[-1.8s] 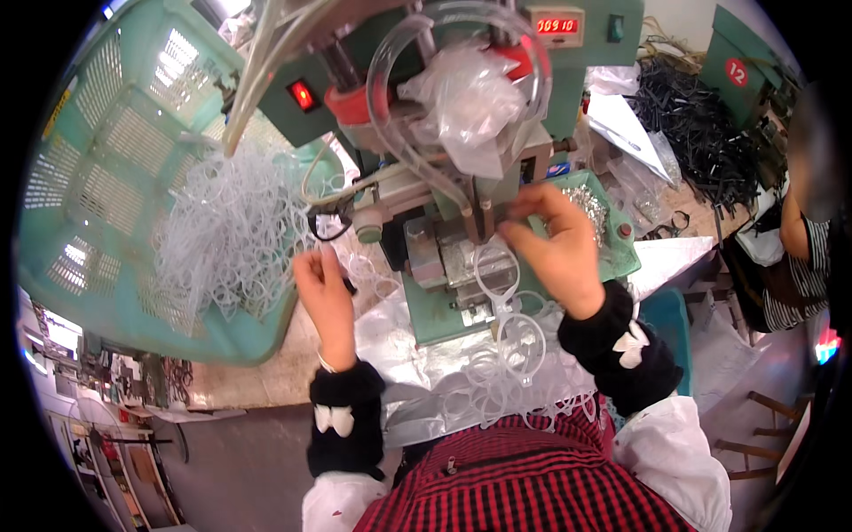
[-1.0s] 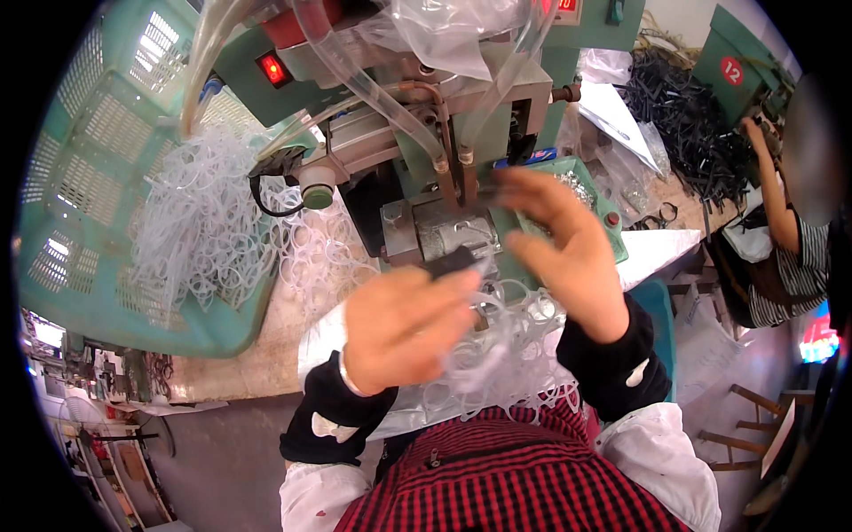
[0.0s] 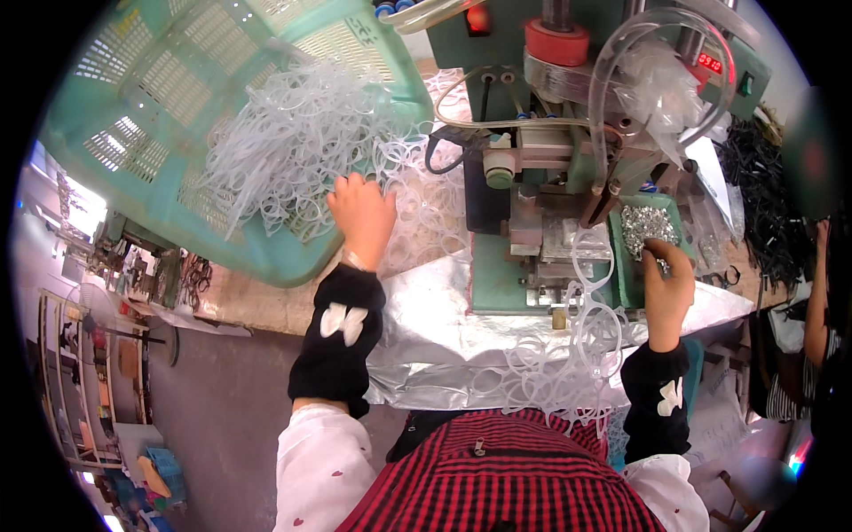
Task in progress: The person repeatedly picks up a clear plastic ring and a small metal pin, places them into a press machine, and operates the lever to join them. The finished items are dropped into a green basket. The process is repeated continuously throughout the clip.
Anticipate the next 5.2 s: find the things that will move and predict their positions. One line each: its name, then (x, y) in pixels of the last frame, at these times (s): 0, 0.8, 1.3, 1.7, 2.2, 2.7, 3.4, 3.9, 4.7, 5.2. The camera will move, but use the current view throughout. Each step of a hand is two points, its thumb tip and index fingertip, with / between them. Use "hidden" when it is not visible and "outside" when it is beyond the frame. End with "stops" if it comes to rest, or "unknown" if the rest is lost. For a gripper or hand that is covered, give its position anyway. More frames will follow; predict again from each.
clear plastic eyeglass frame: hidden (431, 215) (471, 108) (604, 294) (596, 293) (594, 292) (594, 292) (594, 292) hidden hidden
clear plastic eyeglass frame: hidden hidden hidden hidden hidden hidden (388, 170) (447, 183) (600, 302) (593, 295)
left hand: (389, 194)/(374, 193) (432, 221)/(440, 229) (465, 112)/(475, 107) (584, 272)/(603, 304) (567, 324)/(574, 328) (303, 206)/(305, 196) (391, 182)/(389, 186) (444, 183)/(437, 156) (582, 325)/(594, 319) (284, 191)/(271, 200)
right hand: (650, 257)/(653, 245) (599, 222)/(612, 193) (591, 224)/(609, 186) (680, 238)/(692, 214) (660, 271)/(663, 268) (665, 249)/(665, 239) (618, 231)/(614, 215) (594, 227)/(622, 175) (655, 255)/(662, 245) (653, 237)/(654, 227)

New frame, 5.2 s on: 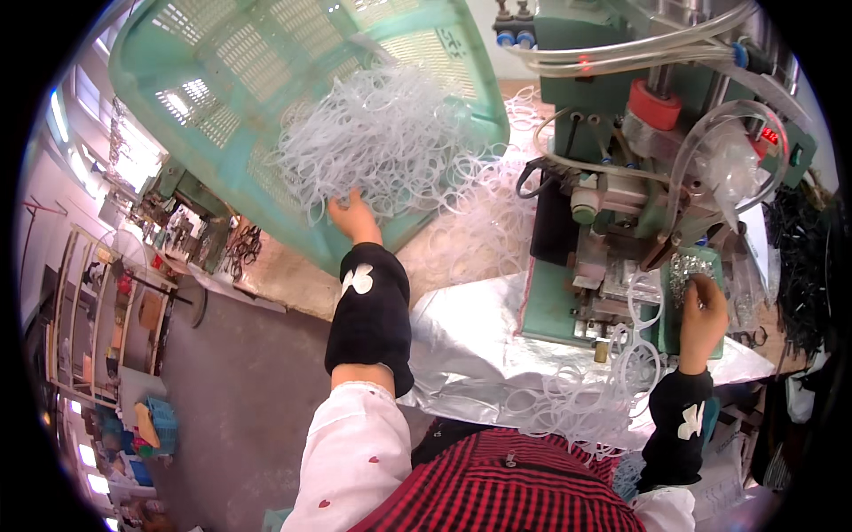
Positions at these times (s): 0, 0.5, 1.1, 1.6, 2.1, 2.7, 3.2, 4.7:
clear plastic eyeglass frame: hidden (427, 217) (488, 243) (631, 338) (642, 337) (642, 335) (642, 335) hidden
clear plastic eyeglass frame: hidden hidden hidden hidden hidden (388, 243) (432, 231) (638, 335)
left hand: (351, 188)/(336, 194) (448, 245)/(447, 235) (485, 256)/(492, 247) (610, 330)/(618, 328) (614, 366)/(630, 361) (377, 258)/(374, 246) (440, 242)/(445, 240) (635, 317)/(646, 344)
right hand: (696, 289)/(698, 278) (713, 343)/(717, 336) (649, 276)/(670, 246) (675, 289)/(694, 248) (693, 317)/(698, 315) (703, 310)/(706, 300) (694, 324)/(701, 304) (693, 319)/(697, 316)

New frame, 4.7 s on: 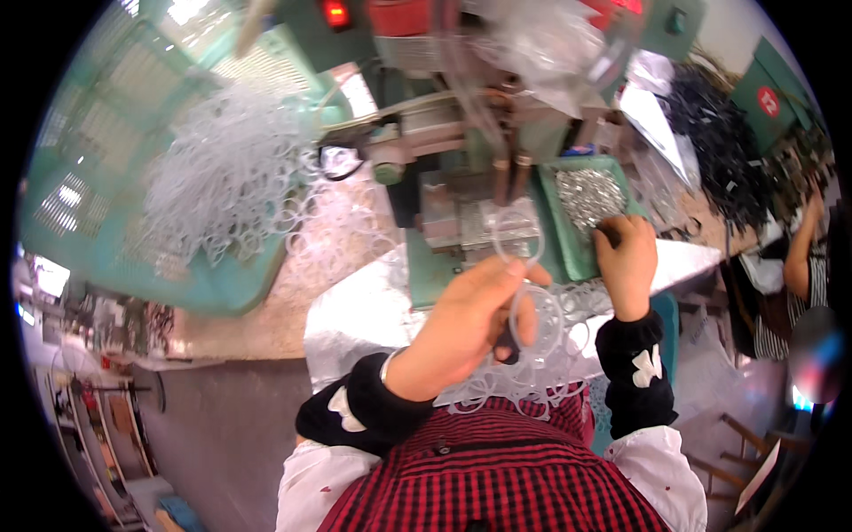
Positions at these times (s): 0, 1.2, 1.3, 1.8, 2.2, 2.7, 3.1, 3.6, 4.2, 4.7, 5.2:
clear plastic eyeglass frame: hidden hidden (305, 205) (329, 201) (529, 276) (524, 275) (525, 278) hidden hidden hidden hidden
clear plastic eyeglass frame: hidden hidden hidden hidden hidden hidden hidden hidden (368, 152) (530, 273) (533, 277)
left hand: (514, 260)/(544, 282) (291, 251)/(288, 256) (313, 218)/(313, 223) (296, 195)/(296, 192) (508, 293)/(507, 291) (496, 293)/(509, 288) (511, 297)/(509, 303) (331, 255)/(328, 259) (342, 143)/(333, 139) (522, 298)/(522, 300) (524, 302)/(524, 304)
right hand: (604, 234)/(608, 230) (612, 261)/(614, 248) (544, 202)/(551, 176) (519, 203)/(531, 162) (613, 194)/(625, 161) (590, 239)/(594, 239) (603, 243)/(609, 237) (603, 235)/(606, 221) (517, 204)/(536, 156) (579, 231)/(595, 189) (636, 208)/(641, 192)

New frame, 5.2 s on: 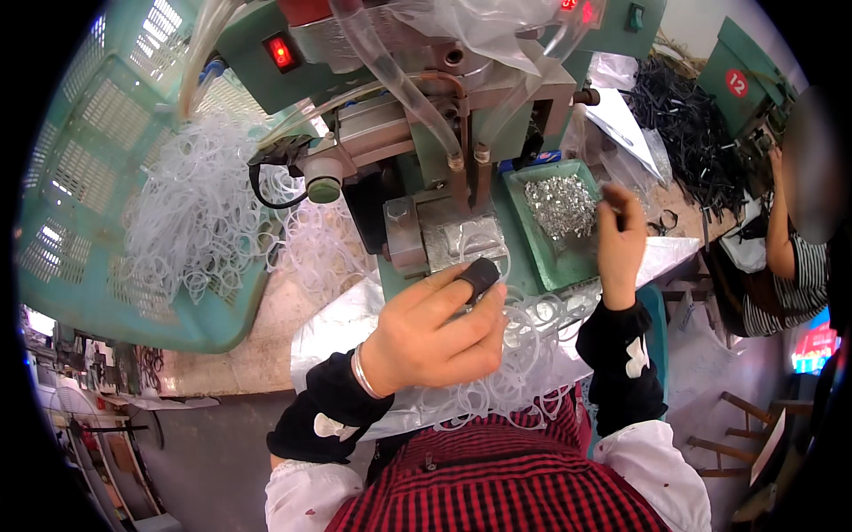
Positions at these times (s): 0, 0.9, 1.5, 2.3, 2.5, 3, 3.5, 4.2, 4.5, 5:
clear plastic eyeglass frame: hidden hidden (256, 230) (456, 351) (496, 304) (489, 297) (490, 297) (490, 297) (490, 297) hidden
clear plastic eyeglass frame: hidden hidden hidden hidden hidden hidden (241, 256) (293, 217) (312, 265) (400, 294)
left hand: (495, 317)/(493, 321) (322, 269)/(326, 256) (254, 219)/(265, 228) (445, 313)/(493, 375) (482, 253)/(520, 298) (484, 334)/(523, 350) (215, 253)/(213, 237) (299, 217)/(300, 207) (308, 270)/(307, 260) (395, 293)/(394, 275)
right hand: (603, 206)/(606, 190) (553, 203)/(555, 194) (540, 242)/(538, 223) (484, 263)/(506, 195) (585, 192)/(589, 168) (571, 241)/(575, 238) (573, 207)/(574, 194) (525, 224)/(523, 196) (486, 225)/(504, 174) (497, 255)/(502, 173)

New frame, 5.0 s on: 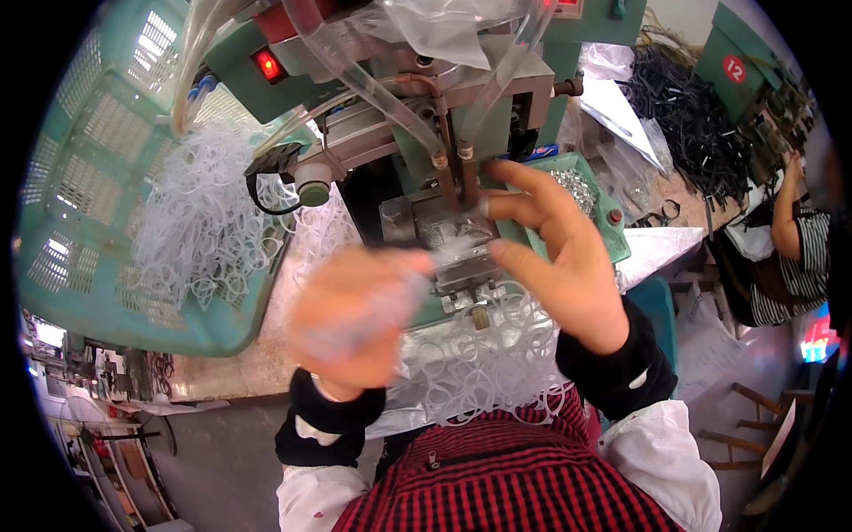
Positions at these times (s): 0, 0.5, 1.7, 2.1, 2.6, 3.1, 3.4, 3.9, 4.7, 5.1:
clear plastic eyeglass frame: (393, 295) (494, 300) (503, 302) (503, 302) (503, 302) (503, 302) (557, 302) (386, 357) hidden hidden
clear plastic eyeglass frame: hidden hidden hidden (293, 253) (413, 301) (500, 301) (495, 297) (495, 297) (495, 297) hidden
clear plastic eyeglass frame: hidden hidden hidden hidden hidden hidden hidden hidden (283, 255) (289, 203)
left hand: (393, 293)/(391, 276) (478, 326)/(483, 318) (324, 235)/(318, 225) (295, 266)/(292, 263) (411, 301)/(404, 286) (472, 316)/(474, 305) (550, 338)/(566, 313) (419, 373)/(420, 338) (286, 256)/(281, 254) (257, 210)/(250, 203)
right hand: (496, 253)/(500, 170) (571, 236)/(579, 232) (582, 264)/(582, 249) (485, 222)/(499, 178) (505, 246)/(501, 187) (574, 239)/(580, 237) (575, 232)/(580, 229) (570, 223)/(568, 214) (487, 219)/(504, 187) (468, 217)/(483, 181)

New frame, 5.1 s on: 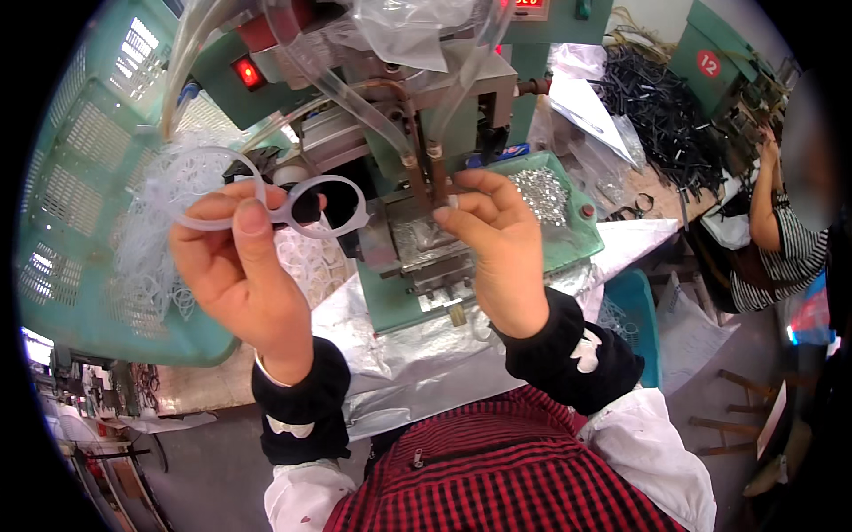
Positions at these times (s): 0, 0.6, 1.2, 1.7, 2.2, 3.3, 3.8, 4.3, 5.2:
clear plastic eyeglass frame: (273, 202) (357, 288) (472, 290) (479, 287) (479, 287) hidden hidden hidden hidden
clear plastic eyeglass frame: hidden hidden hidden hidden hidden (295, 226) (467, 292) stops
left hand: (243, 208)/(236, 202) (361, 306)/(354, 314) (458, 303)/(467, 302) (249, 338)/(244, 334) (296, 274)/(295, 276) (293, 244)/(279, 228) (460, 304)/(467, 301) (232, 333)/(217, 337) (279, 266)/(285, 256)
right hand: (443, 214)/(456, 180) (470, 254)/(465, 194) (550, 246)/(554, 239) (558, 226)/(557, 220) (586, 258)/(586, 249) (451, 233)/(460, 171) (555, 244)/(554, 234) (560, 225)/(561, 216) (496, 230)/(491, 210)

